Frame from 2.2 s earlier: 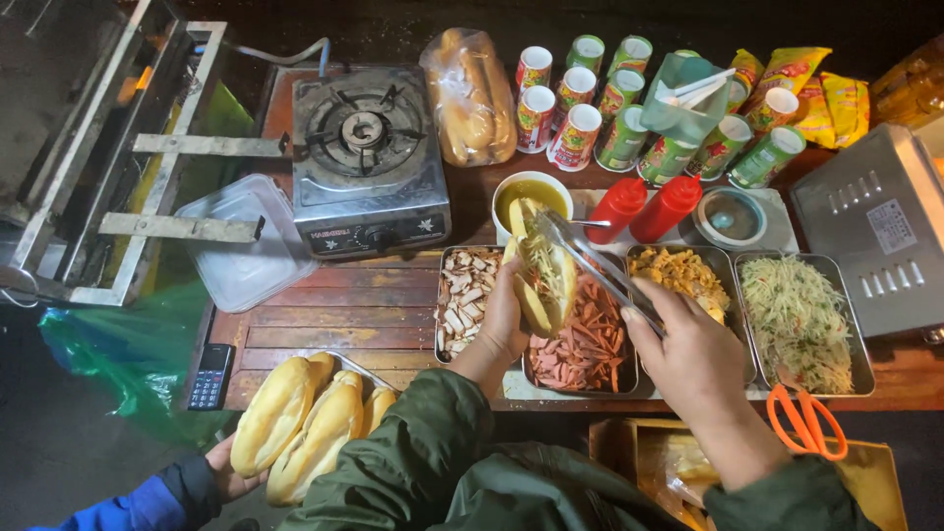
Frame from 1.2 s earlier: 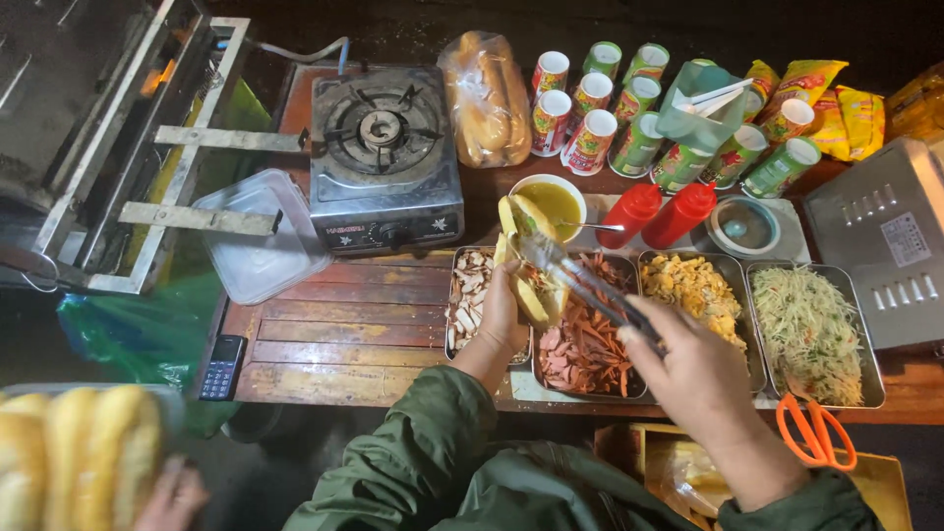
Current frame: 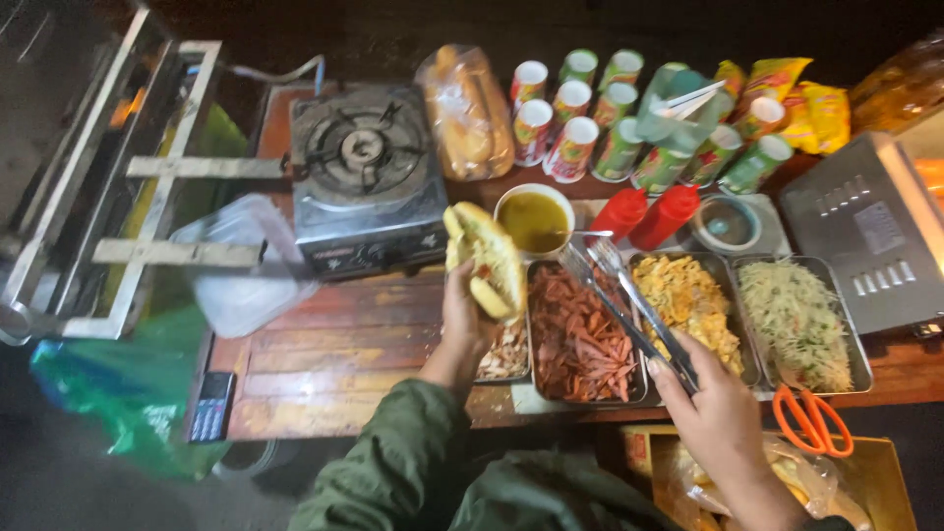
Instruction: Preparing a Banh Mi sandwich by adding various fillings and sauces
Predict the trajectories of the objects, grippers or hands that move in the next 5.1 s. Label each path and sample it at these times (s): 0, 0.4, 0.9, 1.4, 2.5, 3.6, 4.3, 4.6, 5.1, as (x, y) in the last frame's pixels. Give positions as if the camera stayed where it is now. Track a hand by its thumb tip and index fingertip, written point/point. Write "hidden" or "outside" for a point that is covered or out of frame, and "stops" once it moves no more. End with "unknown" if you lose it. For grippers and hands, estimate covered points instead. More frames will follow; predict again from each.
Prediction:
filled baguette sandwich: (485, 263) (465, 292) (444, 313) (473, 290) (551, 298) (456, 329) (459, 329) (465, 336) (472, 343)
metal tongs: (631, 310) (613, 343) (605, 359) (605, 359) (605, 359) (605, 359) (611, 341) (646, 370) (649, 367)
red squeeze bottle: (617, 217) (617, 217) (609, 227) (708, 153) (665, 215) (619, 233) stops
left hand: (476, 262)/(485, 253) (469, 304)/(468, 286) (452, 334)/(444, 304) (459, 289)/(473, 287) (536, 270)/(562, 281) (446, 329)/(449, 303) (444, 318)/(462, 319) (453, 312)/(467, 309) (458, 317)/(481, 329)
right hand: (656, 371)/(671, 336) (603, 352)/(622, 307) (611, 209)/(613, 215) (704, 196)/(718, 156) (608, 251)/(643, 203) (625, 224)/(612, 213) (626, 398)/(643, 360) (667, 404)/(674, 379) (672, 405)/(675, 388)

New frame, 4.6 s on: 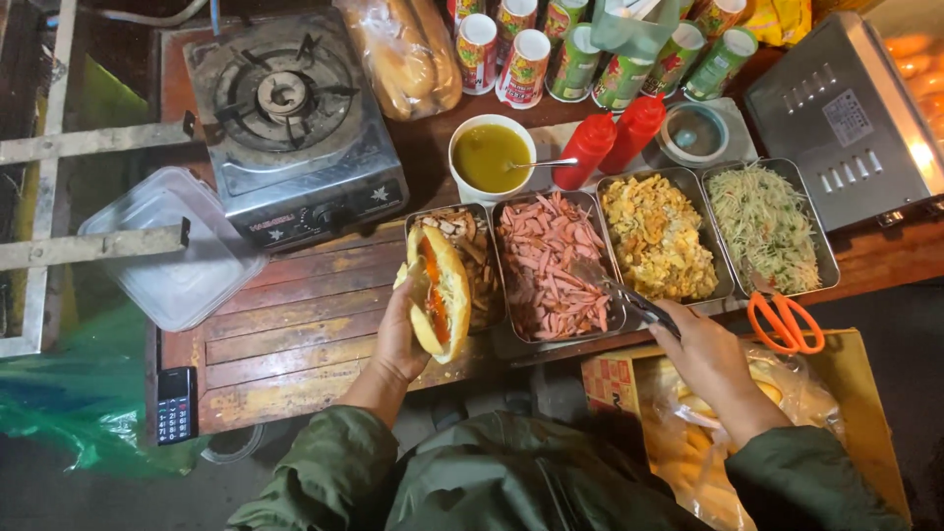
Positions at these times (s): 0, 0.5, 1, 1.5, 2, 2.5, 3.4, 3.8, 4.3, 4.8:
filled baguette sandwich: (435, 292) (443, 299) (475, 286) (464, 275) (428, 277) (410, 277) (414, 291) (422, 294) (433, 291) (457, 291)
metal tongs: (625, 296) (629, 294) (535, 276) (568, 256) (580, 267) (547, 275) (590, 272) (600, 302) (592, 304) (527, 260)
left hand: (417, 269)/(434, 262) (424, 274)/(452, 282) (443, 267)/(477, 269) (429, 257)/(466, 254) (397, 254)/(446, 258) (384, 262)/(420, 264) (409, 291)/(418, 281) (402, 279)/(432, 276) (402, 278)/(436, 281) (421, 272)/(454, 272)
right hand: (651, 329)/(655, 303) (657, 330)/(657, 312) (558, 314)/(557, 290) (601, 291)/(596, 267) (621, 302)/(607, 261) (588, 299)/(571, 273) (614, 304)/(611, 275) (627, 326)/(627, 303) (618, 326)/(619, 303) (558, 299)/(553, 274)

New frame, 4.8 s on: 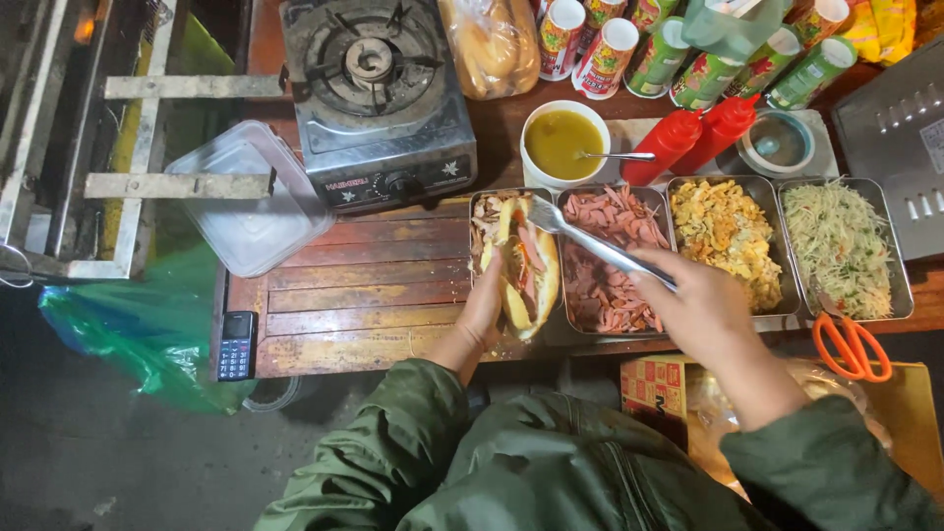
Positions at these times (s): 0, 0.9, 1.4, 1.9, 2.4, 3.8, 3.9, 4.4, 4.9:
filled baguette sandwich: (527, 267) (483, 259) (483, 260) (485, 256) (494, 247) (431, 279) (433, 279) (470, 270) (447, 277)
metal tongs: (599, 246) (640, 289) (663, 270) (659, 270) (588, 294) (563, 252) (570, 251) (524, 246) (586, 248)
left hand: (498, 243)/(523, 250) (473, 258)/(482, 260) (471, 255)/(481, 257) (473, 253)/(482, 255) (480, 245)/(494, 245) (420, 263)/(435, 271) (420, 263)/(439, 269) (441, 257)/(460, 252) (418, 258)/(450, 262)
right hand: (639, 284)/(635, 259) (671, 322)/(667, 301) (679, 304)/(682, 288) (676, 309)/(681, 293) (631, 326)/(624, 297) (598, 282)/(592, 258) (606, 281)/(600, 255) (573, 277)/(565, 247) (619, 275)/(617, 255)

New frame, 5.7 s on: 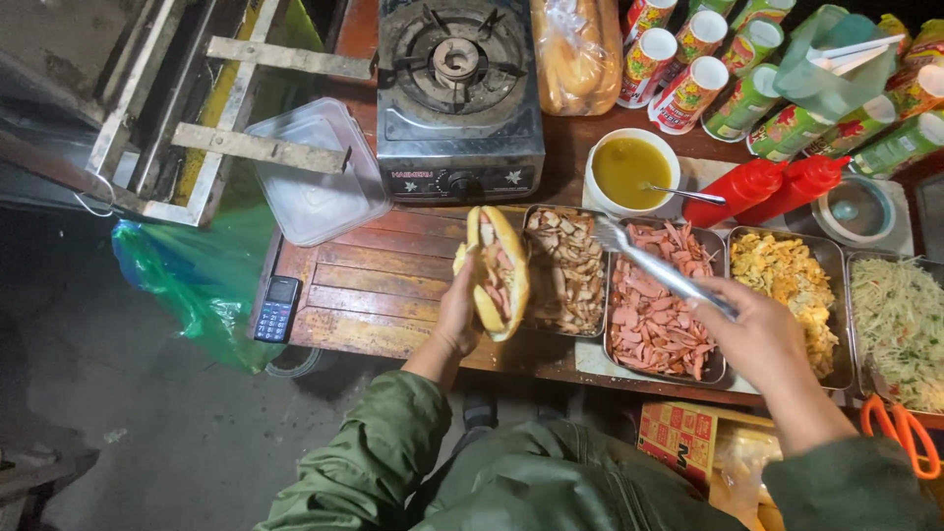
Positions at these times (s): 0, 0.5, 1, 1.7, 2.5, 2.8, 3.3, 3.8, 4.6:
filled baguette sandwich: (496, 273) (487, 275) (494, 271) (471, 272) (487, 343) (511, 312) (490, 289) (498, 302) (513, 328)
metal tongs: (664, 271) (653, 274) (620, 301) (681, 299) (666, 298) stops
clear plastic lid: (316, 171) (316, 171) (316, 171) (316, 171) (316, 171) (316, 171) (316, 171) (315, 172) (389, 280)
left hand: (474, 249)/(503, 267) (455, 247)/(494, 267) (472, 251)/(503, 256) (424, 250)/(489, 232) (492, 293)/(479, 276) (375, 264)/(369, 258) (315, 232)/(315, 231) (289, 206)/(298, 217) (350, 310)/(354, 321)
right hand: (695, 319)/(693, 296) (677, 311)/(676, 292) (673, 341)/(658, 315) (686, 338)/(701, 328) (523, 324)/(519, 280) (548, 309)/(563, 275) (538, 315)/(549, 294) unknown

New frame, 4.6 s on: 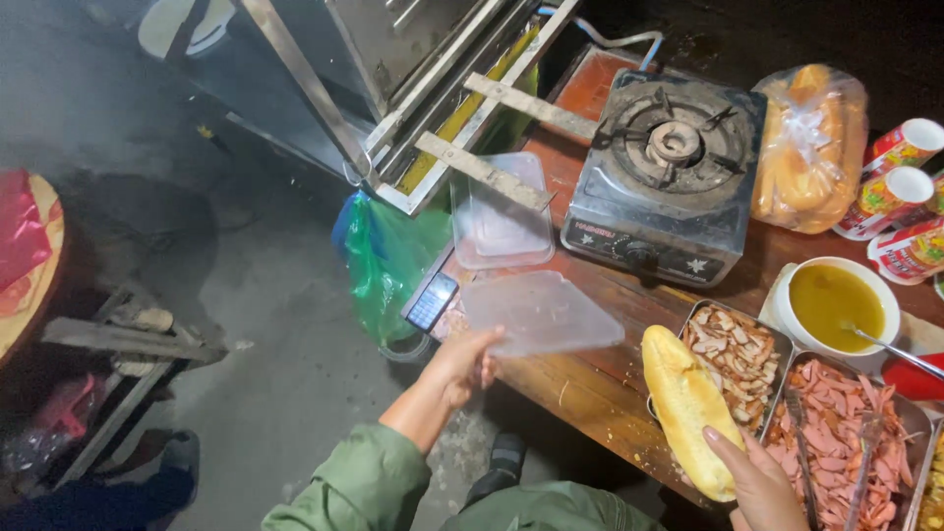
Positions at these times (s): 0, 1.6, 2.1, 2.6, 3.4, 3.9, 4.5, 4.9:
filled baguette sandwich: (692, 412) (503, 324) hidden hidden (493, 309) stops
clear plastic lid: (540, 313) (548, 335) stops
plain baguette roll: hidden hidden hidden hidden outside (936, 423) (913, 283) (876, 292)
left hand: (503, 326)/(500, 337) (516, 320)/(501, 305) unknown
right hand: (706, 428)/(711, 415) (657, 458)/(665, 426) outside outside outside outside outside outside/(840, 510)

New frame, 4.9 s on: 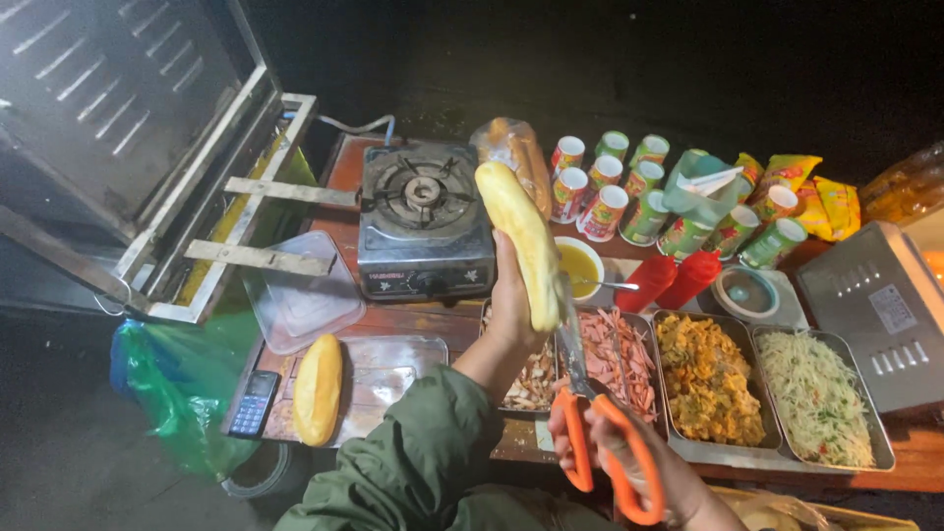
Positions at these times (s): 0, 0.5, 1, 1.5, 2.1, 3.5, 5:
plain baguette roll: (521, 245) (539, 297) (521, 335) (548, 349) (529, 328) (535, 355) (506, 321)
orange-handled scissors: (593, 413) (594, 387) (572, 385) (621, 417) (811, 468) stops
left hand: (499, 238)/(551, 246) (531, 292)/(549, 279) (517, 275)/(536, 271) (564, 348)/(566, 319) (503, 257)/(536, 272) (535, 340)/(526, 293) (478, 293)/(516, 305)
right hand: (599, 410)/(554, 391) (606, 374)/(568, 418) (566, 378)/(552, 401) (624, 410)/(598, 411) (806, 460)/(821, 470) (551, 350)/(551, 291) (533, 340)/(538, 307)

